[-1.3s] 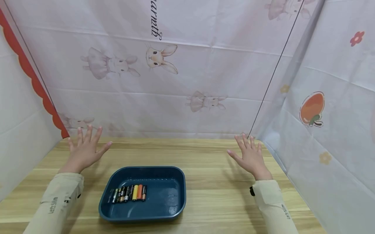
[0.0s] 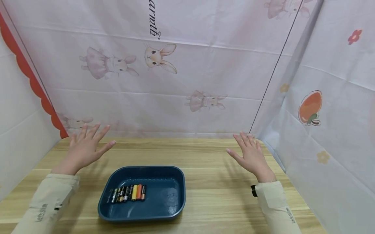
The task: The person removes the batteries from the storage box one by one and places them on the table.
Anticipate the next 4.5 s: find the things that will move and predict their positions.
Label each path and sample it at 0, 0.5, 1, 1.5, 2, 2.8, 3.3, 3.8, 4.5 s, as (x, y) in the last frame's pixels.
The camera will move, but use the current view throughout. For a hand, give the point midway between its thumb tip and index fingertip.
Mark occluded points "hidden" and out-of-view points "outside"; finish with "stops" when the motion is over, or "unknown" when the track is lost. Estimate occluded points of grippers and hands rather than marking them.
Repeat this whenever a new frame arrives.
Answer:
left hand: (111, 134) (115, 134) (115, 138) (113, 143) (111, 153) (115, 169) (112, 172) (112, 172) (111, 175)
right hand: (228, 143) (226, 143) (221, 143) (216, 147) (213, 153) (208, 162) unknown

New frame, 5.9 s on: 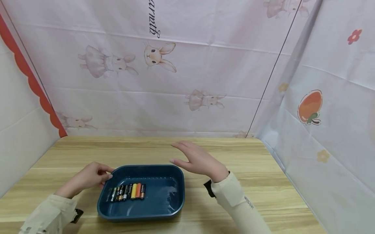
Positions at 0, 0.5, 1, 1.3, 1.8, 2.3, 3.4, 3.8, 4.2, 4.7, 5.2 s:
black and copper battery: (143, 191) (143, 191) (143, 191) (143, 191) (143, 191) (143, 191) hidden hidden hidden (143, 189) (150, 180)
right hand: (169, 153) (151, 153) (134, 168) (131, 175) (136, 184) (141, 191) (138, 194) (138, 197) (139, 195) (141, 195) (146, 183)

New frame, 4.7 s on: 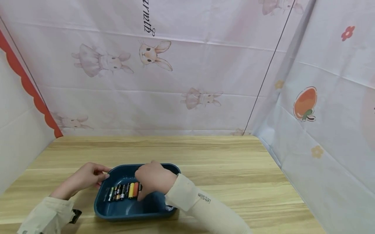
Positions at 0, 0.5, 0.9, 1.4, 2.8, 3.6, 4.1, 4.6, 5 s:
black and copper battery: (140, 187) (146, 179) (158, 170) (177, 163) (192, 185) stops
right hand: (138, 193) (143, 181) (155, 172) (174, 165) (189, 186) (187, 186) (188, 187) (189, 186) (187, 181)

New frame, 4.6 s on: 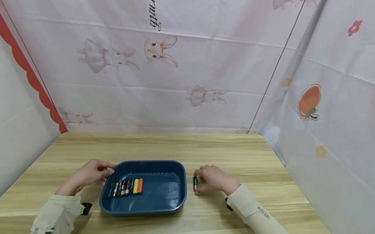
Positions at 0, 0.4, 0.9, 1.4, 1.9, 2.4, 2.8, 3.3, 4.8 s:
right hand: (193, 185) (192, 180) (181, 162) (161, 157) (141, 159) (128, 171) (133, 179) (135, 188) (138, 190)

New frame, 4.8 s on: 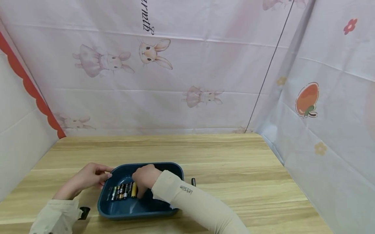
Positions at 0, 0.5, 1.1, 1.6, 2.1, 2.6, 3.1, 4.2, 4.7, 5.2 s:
orange battery: hidden hidden (143, 184) (145, 171) (150, 164) (168, 161) (183, 158) (201, 173) (202, 184) (201, 186)
right hand: (137, 191) (139, 190) (143, 187) (142, 175) (147, 167) (164, 164) (179, 161) (198, 174) (199, 186) (198, 188)

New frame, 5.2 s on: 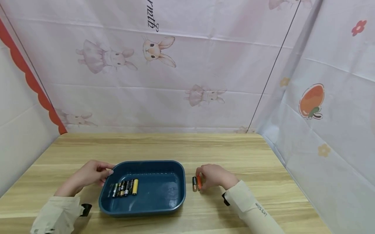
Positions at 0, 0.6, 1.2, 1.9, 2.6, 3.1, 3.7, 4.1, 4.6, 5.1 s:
right hand: (196, 185) (195, 184) (195, 185) (195, 185) (196, 185) (195, 185) (196, 185) (196, 185) (193, 176) (180, 163)

